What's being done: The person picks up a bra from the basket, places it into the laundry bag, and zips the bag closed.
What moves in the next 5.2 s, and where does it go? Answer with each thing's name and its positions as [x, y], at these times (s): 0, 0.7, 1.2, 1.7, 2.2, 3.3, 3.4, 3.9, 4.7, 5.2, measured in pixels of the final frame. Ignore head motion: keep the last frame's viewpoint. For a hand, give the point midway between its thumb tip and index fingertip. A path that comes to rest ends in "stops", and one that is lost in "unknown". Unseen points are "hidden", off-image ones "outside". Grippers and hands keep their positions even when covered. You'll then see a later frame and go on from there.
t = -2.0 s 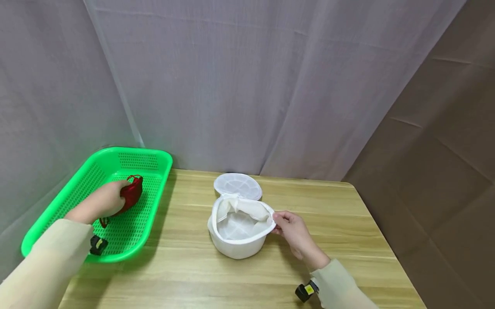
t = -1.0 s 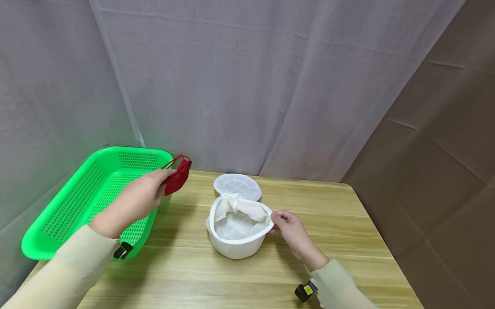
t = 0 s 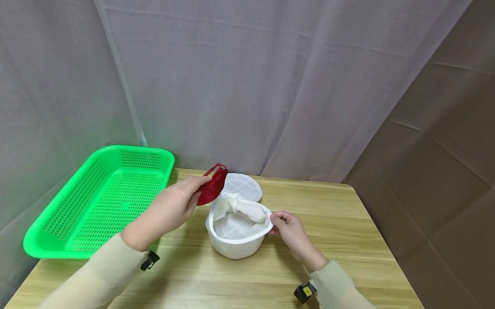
red bra: [212, 188] [229, 200] [234, 215] [238, 227] [232, 227] [227, 231] [227, 232] [227, 232] [218, 220] [216, 220]
left hand: [215, 186] [232, 201] [239, 218] [244, 231] [237, 215] [223, 213] [224, 213] [225, 216] [217, 201] [218, 201]

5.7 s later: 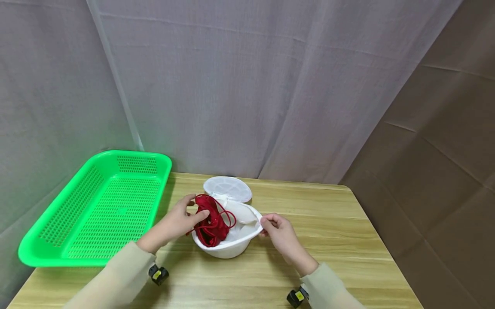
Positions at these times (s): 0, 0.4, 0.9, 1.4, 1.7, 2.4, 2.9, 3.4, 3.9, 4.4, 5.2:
red bra: [211, 223] [212, 224] [221, 227] [231, 228] [230, 227] [219, 221] [219, 221] [219, 221] [219, 221] [219, 221] [230, 229]
left hand: [212, 202] [216, 203] [231, 211] [236, 228] [238, 224] [219, 205] [214, 207] [203, 197] [210, 202] [221, 194] [240, 215]
right hand: [268, 220] [267, 220] [264, 218] [262, 218] [263, 219] [264, 219] [262, 217] [272, 207] [270, 205] [269, 207] [269, 209]

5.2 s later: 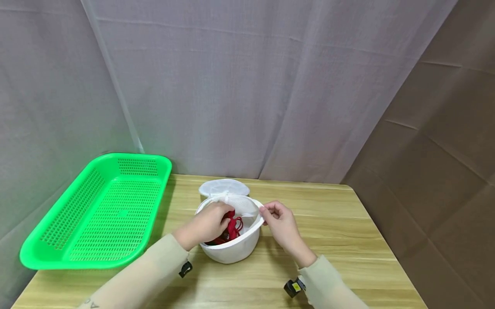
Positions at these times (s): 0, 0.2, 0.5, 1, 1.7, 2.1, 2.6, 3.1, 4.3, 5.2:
left hand: [240, 216] [239, 210] [233, 195] [214, 180] [213, 190] [212, 194] [215, 193] [212, 187] [216, 191] [215, 204]

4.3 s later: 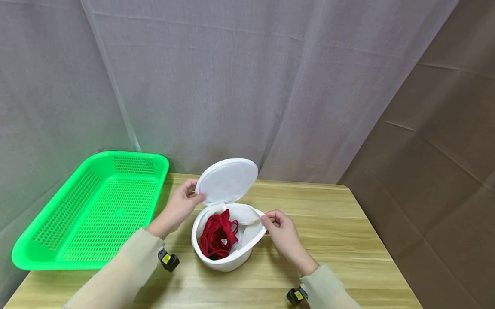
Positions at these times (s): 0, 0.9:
left hand: [214, 191] [213, 203]

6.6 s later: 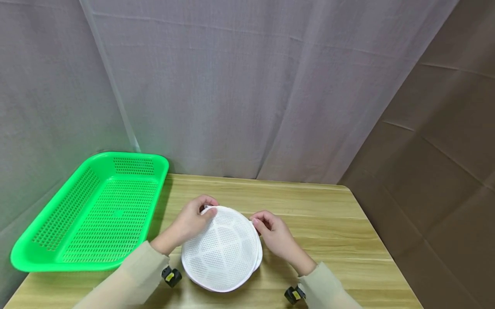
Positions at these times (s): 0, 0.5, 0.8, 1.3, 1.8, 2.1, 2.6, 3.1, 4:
white mesh laundry bag: [221, 249] [226, 254] [224, 256] [223, 255] [221, 252] [220, 251] [220, 245] [232, 253] [227, 261]
left hand: [226, 208] [237, 215] [236, 218] [233, 216] [230, 213] [228, 212] [225, 207] [241, 215] [239, 219]
right hand: [260, 220] [257, 216] [256, 218] [256, 220] [259, 219] [260, 219] [262, 218] [265, 210] [260, 218]

